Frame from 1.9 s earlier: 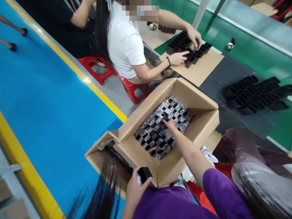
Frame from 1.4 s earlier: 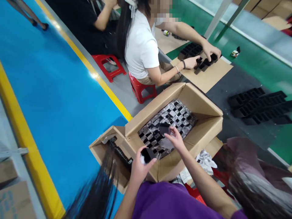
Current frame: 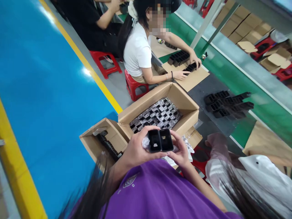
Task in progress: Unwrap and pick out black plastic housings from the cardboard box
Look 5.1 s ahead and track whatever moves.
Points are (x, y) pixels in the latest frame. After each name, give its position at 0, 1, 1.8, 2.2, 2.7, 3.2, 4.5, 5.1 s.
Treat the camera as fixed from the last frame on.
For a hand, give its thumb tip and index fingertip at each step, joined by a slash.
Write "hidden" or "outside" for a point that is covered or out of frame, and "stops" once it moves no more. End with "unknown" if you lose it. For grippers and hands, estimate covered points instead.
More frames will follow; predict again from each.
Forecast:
black plastic housing: (155, 141) (150, 132) (159, 138) (159, 139) (159, 139) (160, 140) (156, 129) (160, 127)
black plastic housing: (166, 140) (150, 121) (161, 128) (162, 129) (163, 130) (163, 130) (158, 121) (163, 125)
crumpled clear plastic wrap: (146, 143) hidden (153, 147) (154, 147) (154, 148) (155, 149) hidden hidden
clear plastic wrap: (176, 148) (166, 146) (172, 140) (173, 140) (174, 142) (173, 143) hidden hidden
left hand: (166, 155)/(159, 129) (142, 119)/(155, 128) (151, 124)/(165, 137) (152, 126)/(167, 139) (152, 126)/(168, 141) (153, 126)/(168, 141) unknown
right hand: (166, 153)/(167, 132) (176, 151)/(173, 131) (157, 145)/(164, 124) (157, 146)/(164, 124) (158, 148)/(165, 125) (159, 150)/(166, 125) (156, 144)/(155, 132) (159, 136)/(159, 121)

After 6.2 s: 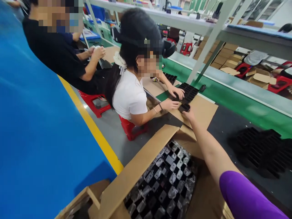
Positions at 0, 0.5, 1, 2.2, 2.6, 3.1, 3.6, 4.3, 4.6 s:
set of three black plastic housings: hidden hidden hidden (169, 170) (175, 179) outside hidden hidden hidden
left hand: (167, 151)/(163, 140) outside outside outside outside unknown
right hand: (182, 112)/(186, 105) (180, 155)/(175, 151) (173, 167)/(172, 161) (171, 173)/(166, 170) (181, 185)/(174, 176) unknown

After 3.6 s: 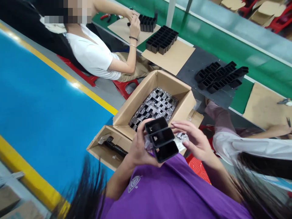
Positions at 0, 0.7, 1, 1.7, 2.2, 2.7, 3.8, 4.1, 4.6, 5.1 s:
set of three black plastic housings: (162, 139) (168, 146) (167, 147) (168, 148) (167, 151) (168, 154) (170, 152) (172, 154) (172, 155) (169, 158)
crumpled clear plastic wrap: (148, 143) (155, 152) (155, 153) (154, 153) (152, 154) (154, 158) (156, 158) (157, 160) (157, 160) hidden
left hand: (167, 164)/(151, 120) (171, 168)/(157, 127) (171, 169)/(157, 127) (167, 172)/(157, 127) (167, 176)/(156, 130) (168, 180)/(158, 133) (170, 179)/(161, 132) (171, 181)/(163, 133) (170, 181)/(163, 133) unknown
right hand: (183, 143)/(175, 127) (177, 166)/(179, 141) (176, 167)/(179, 142) (175, 168)/(179, 143) (176, 171)/(180, 146) (175, 176)/(184, 152) (174, 176)/(180, 171) (182, 176)/(185, 180) unknown

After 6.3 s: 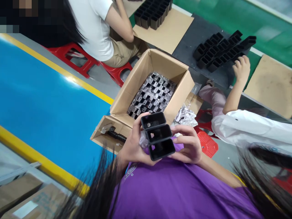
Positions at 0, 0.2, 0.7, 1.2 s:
set of three black plastic housings: (158, 136) (158, 134) (160, 130) (162, 133)
left hand: (159, 159)/(147, 114) (159, 158)/(148, 114) (162, 153)/(149, 114) (164, 158)/(151, 115)
right hand: (166, 156)/(174, 143) (165, 156)/(174, 142) (163, 153)/(172, 131) (167, 154)/(175, 134)

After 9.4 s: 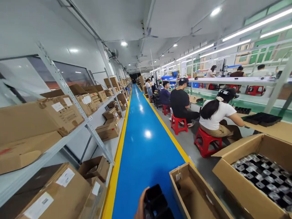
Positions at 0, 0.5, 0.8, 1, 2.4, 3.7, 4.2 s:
set of three black plastic housings: hidden hidden (152, 146) (152, 135) outside outside outside
crumpled clear plastic wrap: hidden hidden hidden (147, 137) (263, 179) (281, 191) (290, 198)

